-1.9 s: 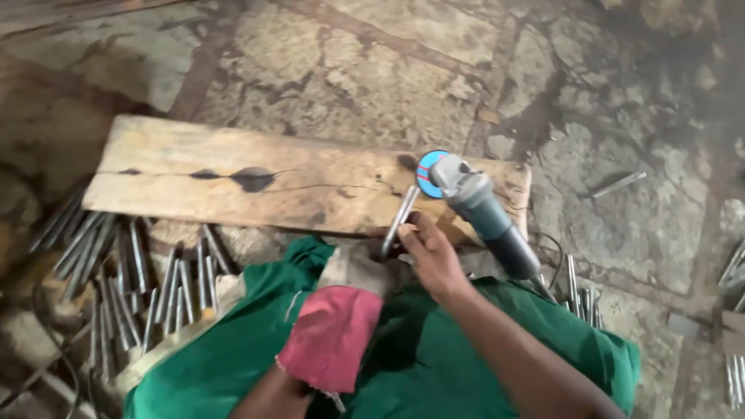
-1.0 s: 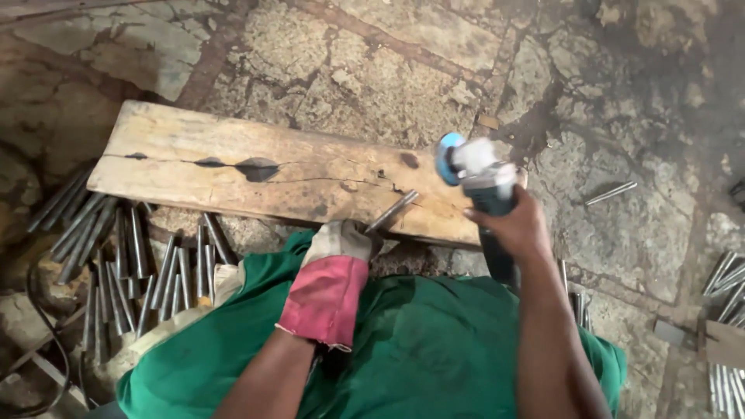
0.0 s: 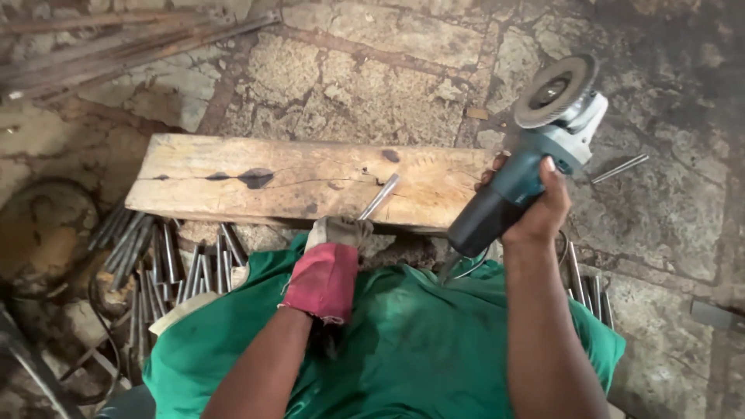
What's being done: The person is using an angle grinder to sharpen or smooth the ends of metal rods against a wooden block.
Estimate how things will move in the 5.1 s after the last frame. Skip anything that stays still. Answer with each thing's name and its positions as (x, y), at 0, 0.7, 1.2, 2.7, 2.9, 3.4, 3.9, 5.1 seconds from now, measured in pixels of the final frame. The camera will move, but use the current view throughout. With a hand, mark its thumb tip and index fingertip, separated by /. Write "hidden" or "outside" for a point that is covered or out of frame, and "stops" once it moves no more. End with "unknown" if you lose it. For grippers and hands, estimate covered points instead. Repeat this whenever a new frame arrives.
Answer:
teal angle grinder with blue disc: (526, 169) (537, 178) (533, 181) (519, 177) (516, 169) (487, 156) (493, 164) (453, 192)
short steel rod: (376, 201) (383, 200) (386, 198) (395, 195) (395, 195) (395, 195) (395, 195) (378, 225)
left hand: (365, 227)/(356, 236) (374, 228)/(365, 239) (381, 231)/(364, 237) (454, 255)/(427, 231) (474, 261)/(452, 222) (476, 258)/(458, 241) (406, 287)/(410, 286) (314, 235)/(317, 237)
right hand: (550, 163)/(520, 152) (563, 172)/(528, 153) (559, 173)/(524, 157) (536, 171)/(509, 156) (529, 174)/(502, 156) (501, 160)/(483, 145) (495, 196)/(460, 168) (442, 220)/(459, 195)

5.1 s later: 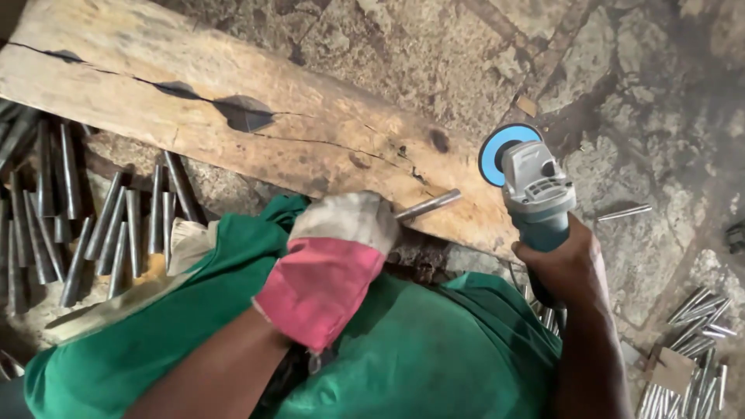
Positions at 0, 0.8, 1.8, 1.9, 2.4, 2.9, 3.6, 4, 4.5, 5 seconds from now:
teal angle grinder with blue disc: (539, 216) (516, 217) (504, 229) (504, 227) (499, 230) (514, 220) (529, 210) (528, 210) (504, 218) (507, 222)
short steel rod: (419, 209) (408, 199) (416, 208) (417, 208) (415, 208) (423, 204) (421, 198) (422, 192) (417, 197) (418, 199)
left hand: (369, 226)/(365, 225) (359, 224)/(355, 219) (320, 234)/(319, 231) (321, 234)/(320, 231) (327, 234)/(326, 232) (336, 236)/(335, 234) (343, 238)/(342, 236) (346, 240)/(345, 238) (374, 213)/(371, 213) (385, 206)/(381, 208)
right hand: (517, 244)/(538, 218) (501, 249)/(527, 217) (492, 260)/(526, 214) (491, 259)/(521, 215) (485, 258)/(521, 215) (490, 247)/(523, 211) (510, 239)/(538, 208) (507, 241)/(531, 207) (486, 251)/(526, 205) (486, 247)/(524, 210)

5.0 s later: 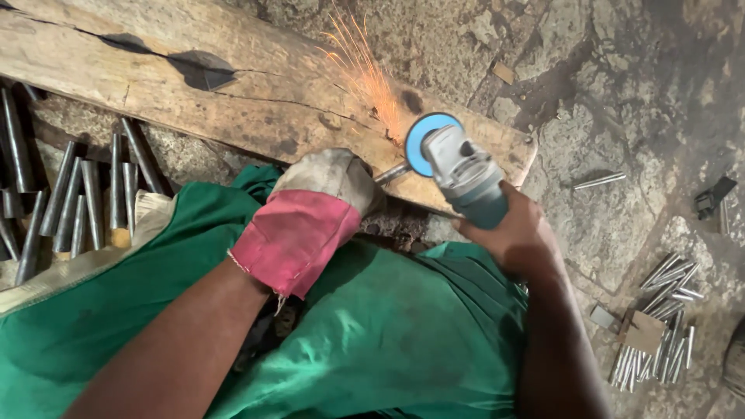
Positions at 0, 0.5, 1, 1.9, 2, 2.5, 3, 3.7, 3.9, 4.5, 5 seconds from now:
teal angle grinder with blue disc: (477, 198) (495, 187) (472, 196) (508, 188) (502, 189) (491, 188) (473, 200) (474, 196) (475, 195) (475, 198) (506, 179)
short steel rod: (390, 175) (396, 172) (389, 175) (400, 169) (398, 171) (394, 172) (387, 175) (392, 175) (393, 174) (394, 175) (403, 167)
left hand: (359, 179)/(354, 182) (359, 184)/(351, 186) (368, 187)/(355, 184) (371, 183)/(357, 179) (370, 182)/(358, 179) (372, 184)/(359, 182) (366, 182)/(355, 178) (376, 187)/(362, 182) (377, 193)/(359, 185) (375, 193)/(360, 185) (369, 190)/(357, 186)
right hand: (457, 223)/(493, 187) (470, 214)/(494, 183) (453, 228)/(495, 184) (488, 216)/(504, 184) (483, 217)/(497, 183) (468, 220)/(492, 184) (459, 231)/(495, 186) (461, 226)/(491, 184) (461, 227)/(499, 180) (461, 226)/(502, 181) (490, 210)/(523, 176)

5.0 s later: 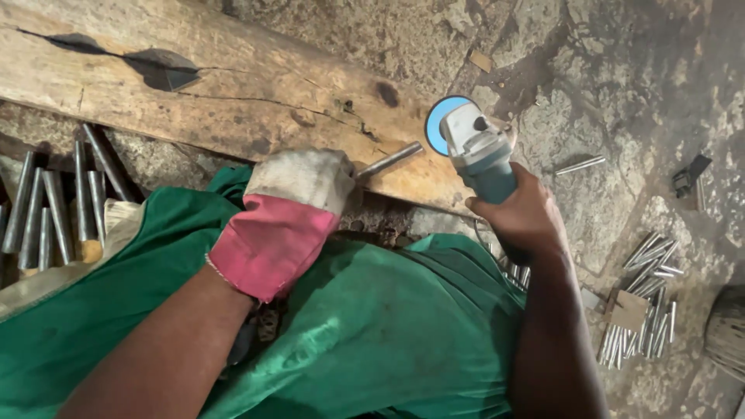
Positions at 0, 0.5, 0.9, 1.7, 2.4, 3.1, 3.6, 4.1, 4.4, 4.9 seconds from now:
teal angle grinder with blue disc: (487, 172) (482, 188) (455, 190) (450, 188) (495, 183) (472, 187) (451, 195) (483, 181) (488, 181) (480, 188)
short steel rod: (382, 164) (374, 165) (366, 168) (366, 171) (377, 164) (376, 169) (369, 174) (379, 169) (376, 164) (372, 168)
left hand: (348, 189)/(336, 186) (340, 178)/(331, 177) (346, 177)/(333, 172) (342, 183)/(334, 177) (345, 180)/(334, 176) (338, 183)/(339, 163) (339, 189)/(335, 174) (352, 188)/(337, 176) (357, 195)/(336, 181) (343, 179)/(329, 179)
right hand: (472, 204)/(504, 168) (466, 219)/(489, 186) (440, 223)/(483, 173) (435, 220)/(474, 172) (476, 213)/(494, 180) (456, 223)/(484, 180) (438, 225)/(469, 182) (473, 212)/(502, 172) (474, 211)/(513, 171) (467, 220)/(490, 183)

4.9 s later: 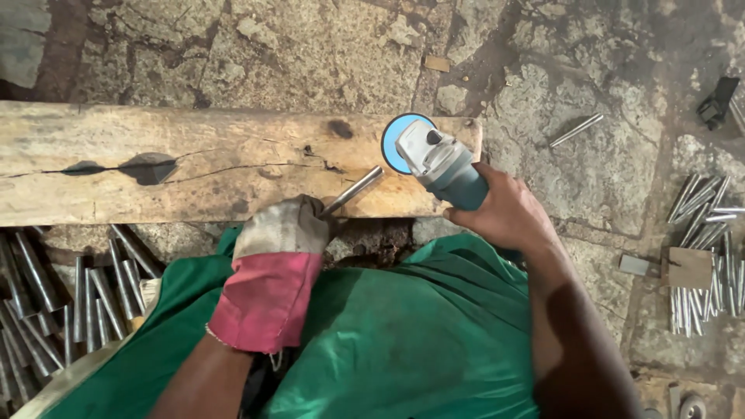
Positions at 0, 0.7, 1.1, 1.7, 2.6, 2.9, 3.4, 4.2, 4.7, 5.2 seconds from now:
teal angle grinder with blue disc: (458, 182) (418, 200) (449, 186) (438, 193) (450, 186) (461, 182) (433, 201) (422, 205) (436, 179) (428, 195)
short steel rod: (347, 194) (335, 205) (344, 199) (339, 204) (343, 200) (343, 199) (342, 205) (341, 207) (348, 199) (339, 202)
left hand: (321, 213)/(312, 215) (333, 223)/(323, 222) (330, 229)/(324, 221) (322, 224)/(312, 218) (321, 226)/(309, 221) (319, 224)/(308, 221) (314, 233)/(303, 221) (310, 229)/(305, 222) (322, 233)/(307, 223) (322, 227)/(307, 225)
right hand: (450, 216)/(469, 173) (423, 234)/(437, 179) (439, 224)/(459, 173) (431, 231)/(452, 175) (438, 224)/(467, 170) (449, 219)/(473, 172) (423, 236)/(458, 180) (408, 236)/(447, 183) (430, 213)/(456, 160) (428, 225)/(443, 174)

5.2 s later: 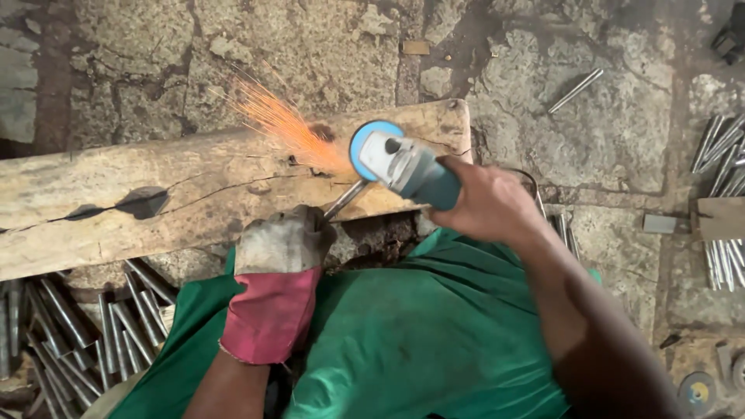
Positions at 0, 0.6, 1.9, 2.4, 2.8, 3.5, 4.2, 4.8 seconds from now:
teal angle grinder with blue disc: (431, 183) (433, 179) (454, 171) (451, 180) (444, 181) (457, 175) (435, 189) (449, 172)
short steel rod: (342, 203) (345, 201) (344, 199) (328, 205) (327, 207) (334, 203) (323, 206) (327, 201)
left hand: (328, 229)/(314, 229) (331, 230)/(316, 227) (326, 229)/(307, 224) (295, 228)/(288, 229) (303, 229)/(300, 229) (303, 221)/(302, 223) (301, 220)/(299, 220) (307, 223)/(301, 221)
right hand: (434, 214)/(445, 158) (437, 214)/(448, 158) (457, 206)/(473, 154) (448, 216)/(460, 166) (442, 219)/(457, 163) (448, 215)/(466, 161) (431, 225)/(450, 162) (437, 211)/(458, 160)

